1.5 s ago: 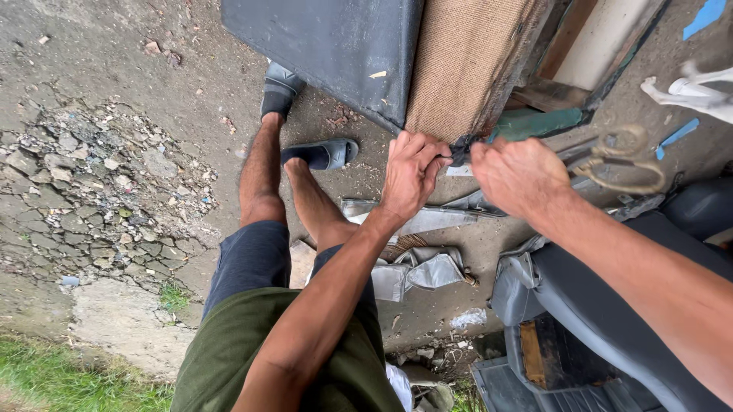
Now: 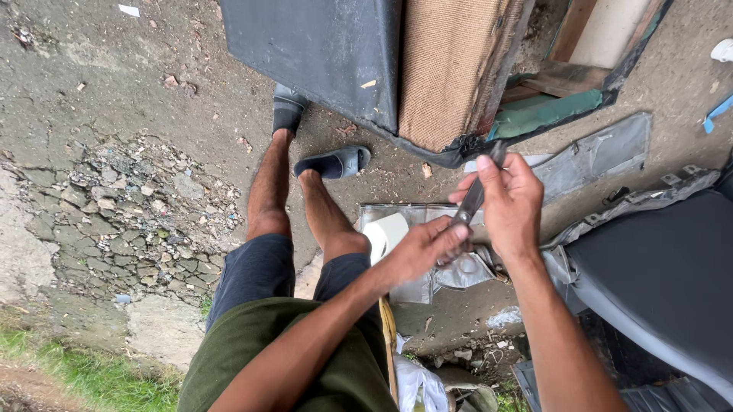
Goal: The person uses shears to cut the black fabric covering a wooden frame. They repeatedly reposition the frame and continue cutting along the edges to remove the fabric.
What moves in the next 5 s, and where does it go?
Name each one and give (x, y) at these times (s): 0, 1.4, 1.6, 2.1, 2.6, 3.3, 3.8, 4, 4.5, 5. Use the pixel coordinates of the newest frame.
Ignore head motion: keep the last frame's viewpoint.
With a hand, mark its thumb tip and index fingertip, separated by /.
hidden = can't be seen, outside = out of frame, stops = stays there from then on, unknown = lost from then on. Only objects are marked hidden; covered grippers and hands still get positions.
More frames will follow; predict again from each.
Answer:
large metal shears: (471, 203) (459, 223) (468, 249) (426, 239) (359, 156) (364, 125) (374, 113) (375, 109) (407, 185) (376, 129)
black fabric covering: (326, 63) (326, 63) (326, 63) (362, 63) (373, 103) (387, 95) (388, 92) (389, 94) (391, 94) (396, 91)
left hand: (458, 235)/(460, 234) (460, 262)/(445, 245) (461, 280)/(445, 266) (436, 144)/(463, 160) (434, 135)/(439, 153) (438, 145)/(441, 159) (434, 136)/(436, 157) (434, 141)/(438, 161) (445, 143)/(450, 137) (439, 163)/(429, 154)
right hand: (483, 158)/(480, 167) (448, 287)/(441, 264) (444, 290)/(443, 289) (400, 287)/(382, 267) (328, 167)/(318, 152) (347, 108)/(332, 103) (376, 89)/(353, 88) (376, 87)/(349, 85) (408, 195)/(370, 192) (367, 123)/(336, 123)

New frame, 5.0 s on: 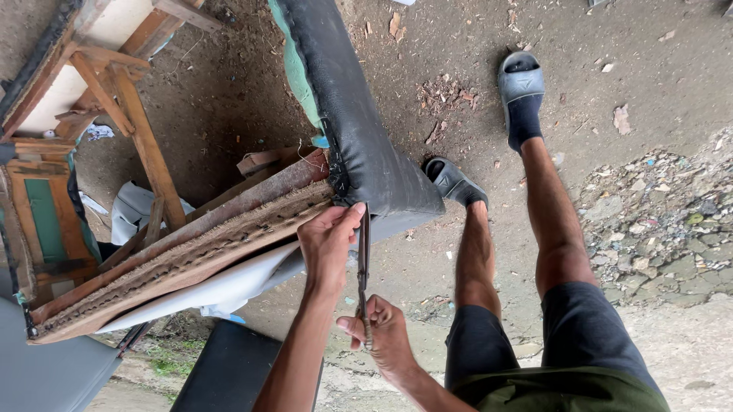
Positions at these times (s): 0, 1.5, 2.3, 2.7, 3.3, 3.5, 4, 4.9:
large metal shears: (363, 272) (399, 273) (364, 260) (359, 253) (384, 237) (388, 229) (387, 217) (397, 223)
black fabric covering: (372, 158) (372, 153) (373, 162) (375, 161) (370, 153) (371, 155) (367, 150) (368, 138)
left hand: (359, 208)/(360, 216) (361, 211)/(359, 223) (355, 209)/(353, 222) (356, 209)/(356, 222) (357, 210)/(348, 227) (356, 211)/(354, 226) (356, 212)/(355, 224) (349, 173)/(344, 169)
right hand: (345, 321)/(360, 324) (400, 319)/(426, 322) (340, 292)/(351, 284) (332, 288)/(346, 284) (377, 281)/(400, 286) (383, 273)/(411, 279) (381, 262)/(410, 267) (396, 278)/(424, 281)

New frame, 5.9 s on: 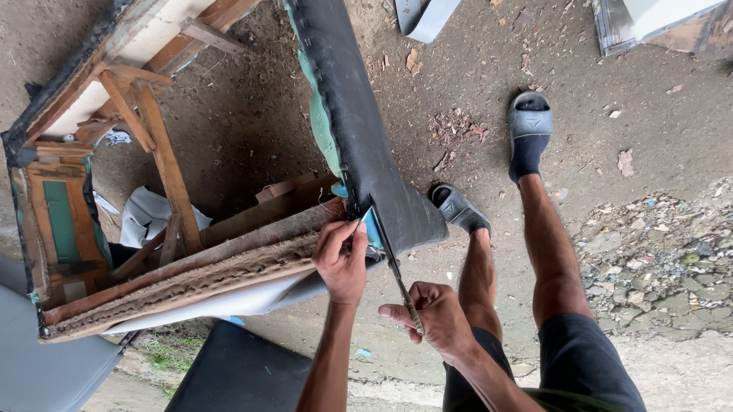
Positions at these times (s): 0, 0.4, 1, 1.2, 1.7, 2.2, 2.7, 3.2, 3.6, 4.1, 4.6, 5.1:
large metal shears: (393, 263) (393, 265) (380, 226) (370, 201) (343, 132) (312, 56) outside outside outside outside (519, 33) (669, 149)
black fabric covering: (380, 177) (379, 179) (375, 176) (372, 167) (356, 147) (368, 162) (365, 148) (370, 141) (392, 170) (373, 147) (349, 141) (359, 159)
left hand: (361, 227)/(362, 224) (354, 226)/(353, 224) (356, 226)/(354, 226) (357, 227)/(354, 228) (358, 225)/(357, 226) (359, 226)/(357, 227) (364, 226)/(360, 225) (368, 233)/(362, 232) (396, 275)/(393, 271) (379, 243)/(373, 244) (354, 214)/(352, 216) (344, 214)/(348, 213)
right hand: (389, 310)/(413, 318) (385, 313)/(413, 319) (375, 268)/(395, 278) (362, 238)/(381, 251) (335, 170)/(364, 183) (302, 91)/(336, 102) (283, 19)/(307, 31) outside outside outside (511, 73)/(531, 79) (658, 201)/(690, 210)

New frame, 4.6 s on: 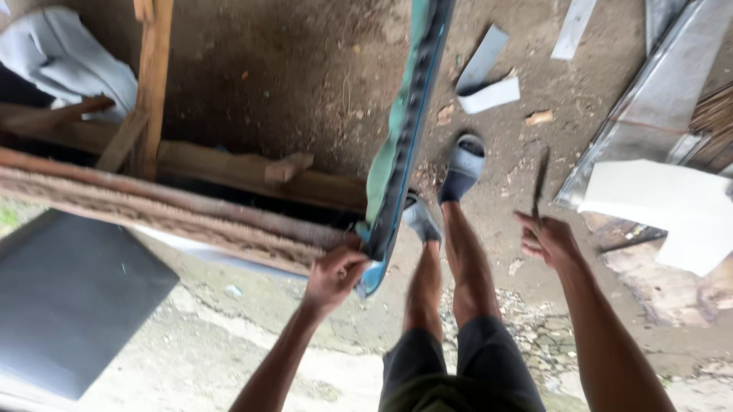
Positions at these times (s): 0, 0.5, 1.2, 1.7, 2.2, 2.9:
large metal shears: (538, 195) (558, 316) (481, 322) (512, 325) (485, 313) (488, 308)
black fabric covering: (393, 200) (390, 217) (374, 255) (371, 265) (382, 252) (383, 247)
left hand: (365, 261)/(363, 262) (350, 247)/(353, 247) (356, 279)/(355, 298) (340, 310)/(337, 323) (371, 282)/(372, 273) (341, 262)/(345, 271)
right hand: (516, 215)/(523, 227) (534, 341)/(544, 353) (466, 360)/(485, 367) (488, 357)/(500, 363) (479, 356)/(495, 352) (473, 350)/(494, 350)

